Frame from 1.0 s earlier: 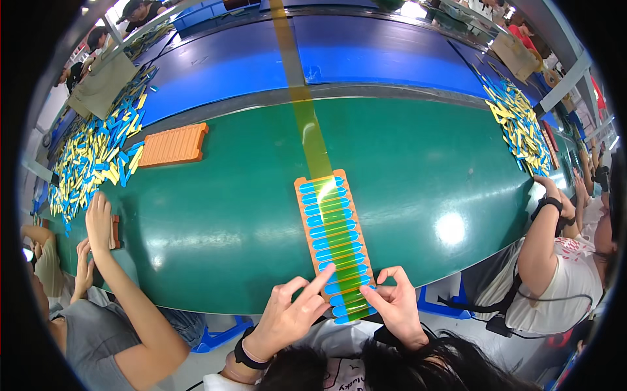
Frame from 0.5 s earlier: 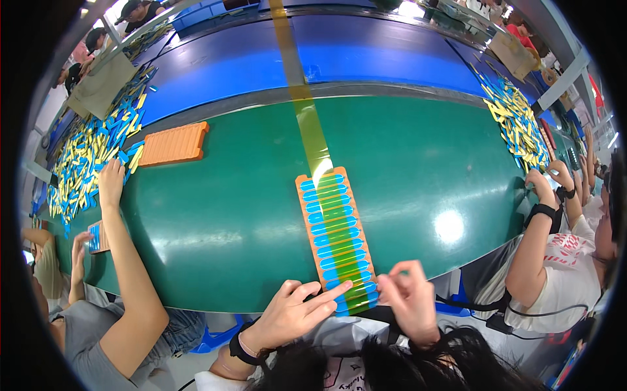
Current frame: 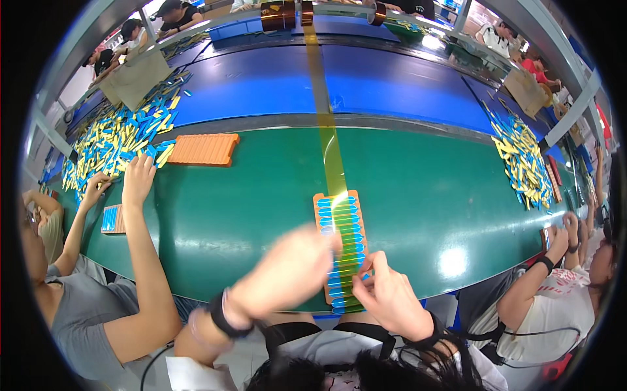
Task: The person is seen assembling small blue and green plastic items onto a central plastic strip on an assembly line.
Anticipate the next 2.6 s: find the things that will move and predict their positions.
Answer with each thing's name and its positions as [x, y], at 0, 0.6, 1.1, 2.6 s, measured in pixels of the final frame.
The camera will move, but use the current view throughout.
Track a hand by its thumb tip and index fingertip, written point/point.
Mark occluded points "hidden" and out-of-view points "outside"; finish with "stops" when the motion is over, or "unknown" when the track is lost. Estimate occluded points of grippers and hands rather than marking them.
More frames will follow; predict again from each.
amber tape strip with row of blue plastic pieces: [343, 256] [342, 252] [341, 252] [307, 257]
left hand: [332, 255]/[331, 246] [339, 139]/[344, 142] [314, 154]/[320, 140] [297, 205]/[308, 205]
right hand: [356, 280]/[368, 268] [343, 244]/[357, 227] [379, 211]/[389, 194] [352, 192]/[358, 187]

